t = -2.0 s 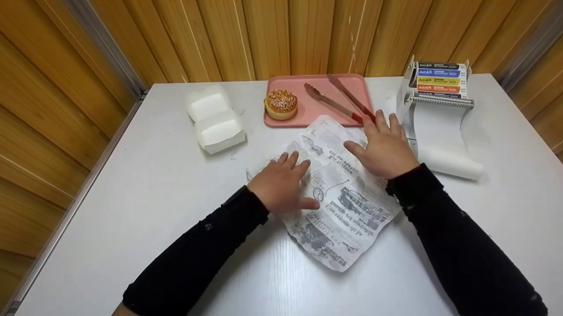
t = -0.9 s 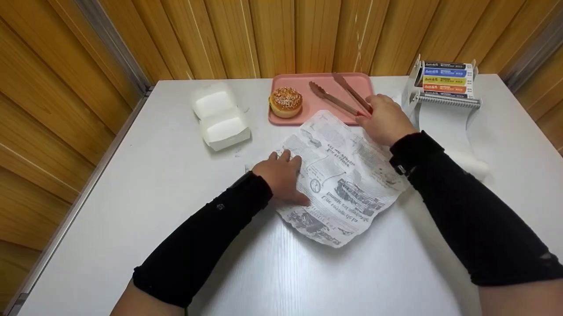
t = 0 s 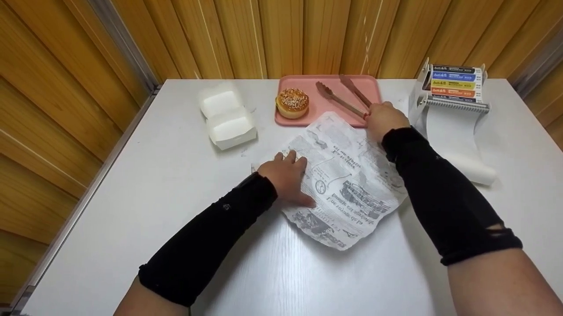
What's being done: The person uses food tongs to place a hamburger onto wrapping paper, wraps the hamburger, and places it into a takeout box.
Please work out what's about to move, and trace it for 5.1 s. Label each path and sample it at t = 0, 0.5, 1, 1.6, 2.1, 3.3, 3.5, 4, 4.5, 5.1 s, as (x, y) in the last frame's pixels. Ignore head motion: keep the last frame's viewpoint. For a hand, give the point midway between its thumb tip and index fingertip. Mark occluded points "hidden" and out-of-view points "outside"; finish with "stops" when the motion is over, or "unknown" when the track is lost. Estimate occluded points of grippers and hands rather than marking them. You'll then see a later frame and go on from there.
red-handled metal tongs: (362, 105) (348, 99) (326, 119) (327, 121) (329, 120) (378, 161) (380, 167) (380, 168) (373, 160) (386, 109)
sesame-bun hamburger: (292, 103) (292, 103) (292, 103) (292, 103) (292, 102) (336, 143) (336, 150) (335, 152) (335, 157) (335, 157)
newsprint-pattern wrapping paper: (334, 180) (334, 180) (334, 180) (334, 180) (334, 180) (340, 169) (337, 175) stops
right hand: (373, 121) (364, 117) (346, 134) (342, 133) (347, 132) (414, 178) (413, 182) (412, 190) (411, 184) (409, 135)

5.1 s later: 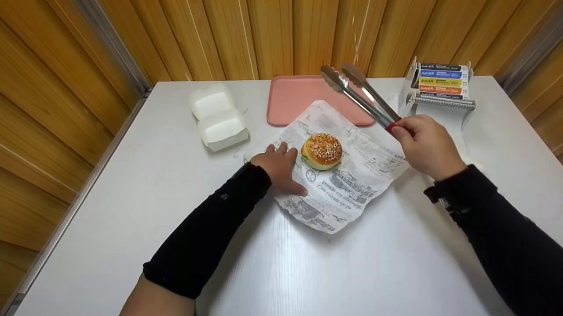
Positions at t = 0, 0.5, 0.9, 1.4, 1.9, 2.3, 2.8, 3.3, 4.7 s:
red-handled metal tongs: (374, 108) (364, 101) (356, 100) (355, 103) (354, 104) (356, 106) (356, 105) stops
right hand: (397, 133) (380, 116) (372, 114) (371, 117) (372, 120) (371, 121) (360, 117) (350, 122) (336, 122)

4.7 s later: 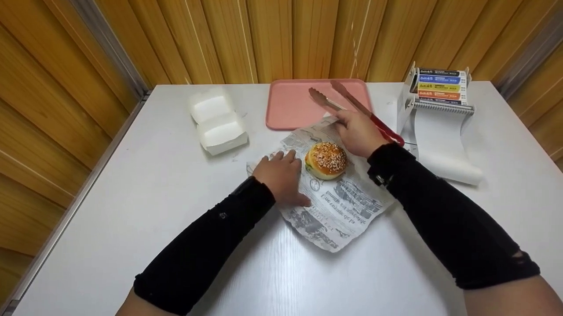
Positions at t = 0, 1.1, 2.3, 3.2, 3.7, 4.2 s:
newsprint-pattern wrapping paper: (328, 182) (326, 186) (328, 183) (326, 184) (319, 176) (322, 167)
left hand: (309, 187) (312, 188) (336, 172) (328, 173) (320, 166) (319, 171)
right hand: (336, 127) (339, 169) (338, 175) (340, 196) (342, 215) (342, 188)

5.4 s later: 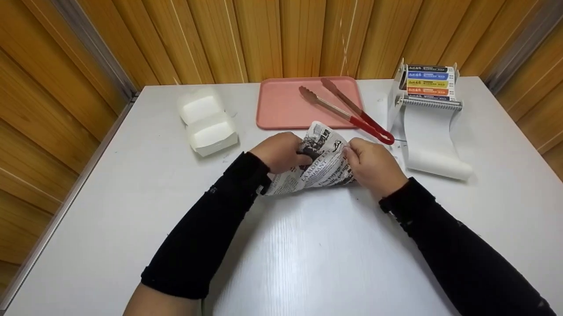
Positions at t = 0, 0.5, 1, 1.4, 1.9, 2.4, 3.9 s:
newsprint-pattern wrapping paper: (318, 163) (315, 163) (314, 166) (314, 168) (310, 168) (307, 170) (300, 169)
left hand: (309, 166) (316, 154) (317, 148) (315, 167) (314, 170) (307, 167) (254, 167)
right hand: (352, 158) (328, 161) (323, 171) (317, 169) (316, 177) (317, 181) (309, 174)

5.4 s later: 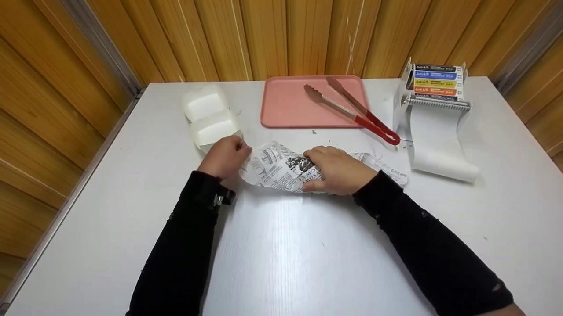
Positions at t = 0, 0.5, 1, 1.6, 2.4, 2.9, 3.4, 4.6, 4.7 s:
newsprint-pattern wrapping paper: (303, 169) (300, 165) (299, 164) (298, 162) (314, 159) (316, 160) (318, 164) (326, 168) (324, 168)
left hand: (253, 156) (260, 153) (281, 137) (280, 126) (311, 141) (312, 151) (315, 155) stops
right hand: (308, 174) (305, 169) (304, 166) (302, 162) (313, 169) (305, 169) (311, 161) (328, 159) (323, 161)

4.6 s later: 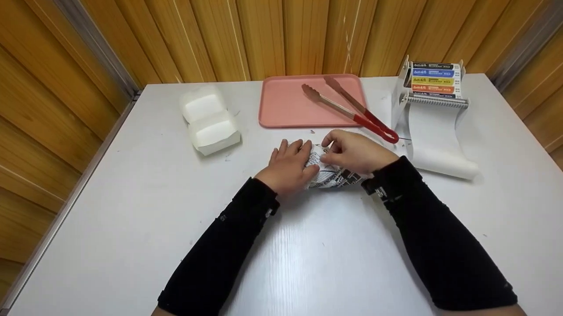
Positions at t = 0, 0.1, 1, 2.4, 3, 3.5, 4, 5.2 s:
newsprint-pattern wrapping paper: (325, 168) (323, 168) (323, 168) (332, 167) (327, 163) (325, 161) (321, 161) (302, 153)
left hand: (319, 155) (315, 156) (318, 170) (314, 173) (306, 174) (308, 173) (310, 171) (313, 162)
right hand: (327, 158) (322, 160) (323, 161) (357, 152) (350, 132) (340, 131) unknown

